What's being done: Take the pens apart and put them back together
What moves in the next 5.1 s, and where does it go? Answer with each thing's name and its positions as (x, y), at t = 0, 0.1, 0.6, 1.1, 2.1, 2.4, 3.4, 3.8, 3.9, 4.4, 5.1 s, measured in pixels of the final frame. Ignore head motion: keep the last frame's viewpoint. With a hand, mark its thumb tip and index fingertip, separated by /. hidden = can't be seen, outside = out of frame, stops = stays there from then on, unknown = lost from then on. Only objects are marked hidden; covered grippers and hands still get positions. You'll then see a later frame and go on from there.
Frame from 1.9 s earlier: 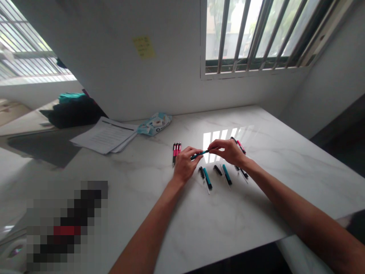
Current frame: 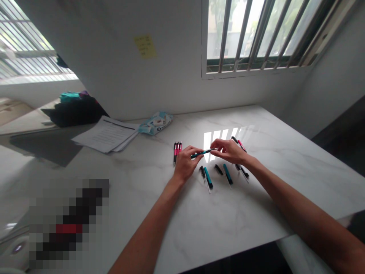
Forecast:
teal pen: (201, 153) (201, 153) (201, 153) (201, 149) (181, 154) (183, 148) stops
black pen grip section: (234, 139) (234, 139) (234, 139) (234, 139) (234, 139) (234, 139) (233, 137) (215, 141) (208, 148) (202, 154) (203, 154)
left hand: (203, 155)/(205, 152) (203, 155)/(205, 152) (203, 155)/(204, 152) (183, 144)/(185, 142) (173, 144)/(174, 141) (176, 145)/(178, 142) (181, 144)/(184, 141) (201, 149)/(199, 148) (205, 152)/(202, 150) (205, 156)/(204, 152) (205, 155)/(207, 152)
right hand: (211, 152)/(213, 153) (211, 151)/(214, 155) (212, 153)/(212, 152) (212, 152)/(213, 153) (182, 164)/(183, 157) (206, 152)/(199, 144) (235, 142)/(228, 131) (215, 146)/(211, 133) (208, 153)/(202, 141) (232, 134)/(228, 129) (211, 152)/(210, 148)

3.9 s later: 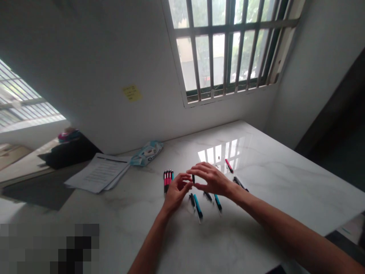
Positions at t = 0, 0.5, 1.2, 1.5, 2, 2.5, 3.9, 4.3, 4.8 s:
red pen barrel: (229, 166) (229, 166) (229, 166) (229, 166) (229, 166) (229, 166) (203, 169) (191, 186) (189, 185)
black pen grip section: (193, 179) (191, 183) (192, 183) (192, 183) (193, 184) (193, 184) (185, 177) stops
left hand: (192, 182)/(190, 179) (194, 185)/(194, 181) (194, 184)/(196, 180) (194, 184)/(197, 181) (195, 185)/(198, 182) (196, 186)/(198, 182) (189, 178)/(189, 174) stops
right hand: (195, 183)/(187, 173) (220, 155)/(216, 151) (198, 181)/(198, 176) (198, 182)/(197, 178) (198, 182)/(198, 180) (199, 184)/(199, 183) (209, 179)/(201, 160) (202, 185)/(195, 171) (226, 159)/(230, 160)

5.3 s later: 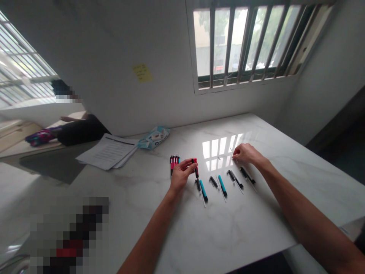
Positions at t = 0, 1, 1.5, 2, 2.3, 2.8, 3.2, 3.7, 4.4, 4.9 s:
black pen grip section: (193, 161) (198, 168) (196, 166) (198, 167) (199, 167) (195, 163) (193, 162) (195, 167) (195, 167) (204, 167)
thin pen ink refill: hidden hidden (236, 154) (221, 142) (211, 153) (198, 154) (198, 154) (205, 160) stops
left hand: (199, 164)/(196, 160) (207, 173)/(206, 169) (204, 170)/(202, 166) (205, 171)/(204, 167) (206, 172)/(205, 168) (201, 166)/(199, 162) (199, 165)/(197, 162) (201, 168)/(200, 165) (202, 169)/(202, 166) (207, 171)/(206, 167)
right hand: (234, 157)/(234, 157) (206, 167)/(203, 168) (235, 155)/(237, 153) (221, 146)/(219, 146) (210, 156)/(209, 155) (218, 156)/(218, 154) (222, 157)/(219, 159) (215, 152)/(215, 151) (213, 155)/(214, 151) (203, 170)/(204, 166)

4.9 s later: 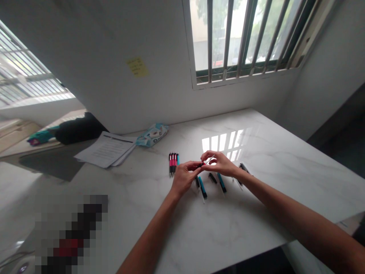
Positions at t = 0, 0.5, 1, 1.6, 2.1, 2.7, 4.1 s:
red pen barrel: (198, 167) (194, 162) (190, 164) (194, 165) (196, 165) stops
black pen grip section: (202, 164) (215, 147) (215, 153) (211, 159) (209, 162) (208, 163) (206, 164)
left hand: (206, 168)/(204, 164) (198, 164)/(198, 161) (195, 163)/(197, 161) (198, 165)/(200, 163) (201, 167)/(203, 165) stops
right hand: (202, 167)/(202, 163) (215, 145)/(216, 142) (211, 156)/(210, 152) (207, 163)/(206, 159) (204, 165)/(204, 164) (203, 166)/(205, 165) (205, 162)/(207, 166)

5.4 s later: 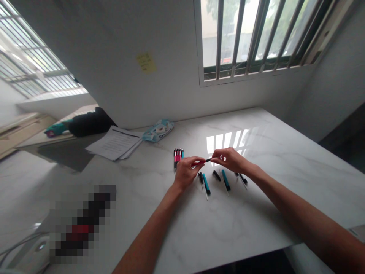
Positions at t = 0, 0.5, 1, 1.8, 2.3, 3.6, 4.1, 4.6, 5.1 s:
red pen barrel: (201, 162) (201, 162) (202, 162) (202, 155) (189, 158) stops
black pen grip section: (209, 160) (210, 159) (210, 160) (214, 157) hidden (190, 170) (190, 170) (190, 170) hidden
left hand: (205, 164)/(206, 162) (206, 165)/(207, 162) (205, 165)/(207, 163) (172, 150)/(174, 147) (176, 158)/(175, 153) (175, 159)/(170, 154) (172, 166)/(172, 162) (182, 170)/(183, 169) (185, 169)/(186, 170)
right hand: (211, 161)/(213, 162) (211, 161)/(213, 160) (210, 159)/(214, 162) (212, 158)/(212, 158) (193, 165)/(191, 157) (219, 247)/(207, 245) outside (202, 176)/(195, 168) (203, 180)/(197, 172)

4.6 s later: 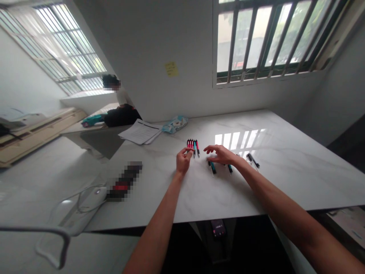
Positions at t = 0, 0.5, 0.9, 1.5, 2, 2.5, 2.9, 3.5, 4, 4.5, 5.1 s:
black pen grip section: (209, 163) (209, 160) (208, 158) (197, 150) (198, 153) (201, 154) (200, 154) (200, 154) (201, 155) (195, 150) (196, 151)
left hand: (193, 151)/(193, 151) (195, 150)/(196, 151) (199, 152)/(199, 151) (199, 152)/(200, 147) (202, 155)/(201, 152) (204, 156)/(203, 154) (204, 156)/(203, 154) (204, 155)/(203, 154) (205, 156)/(204, 155) (197, 148)/(196, 148) (201, 151)/(200, 151)
right hand: (208, 158)/(203, 152) (208, 162)/(204, 155) (207, 157)/(206, 155) (206, 159)/(203, 157) (207, 152)/(206, 148) (205, 154)/(204, 151) (204, 154)/(204, 151) (205, 153)/(205, 154) (205, 153)/(207, 158) (214, 174)/(204, 152) (213, 177)/(205, 160)

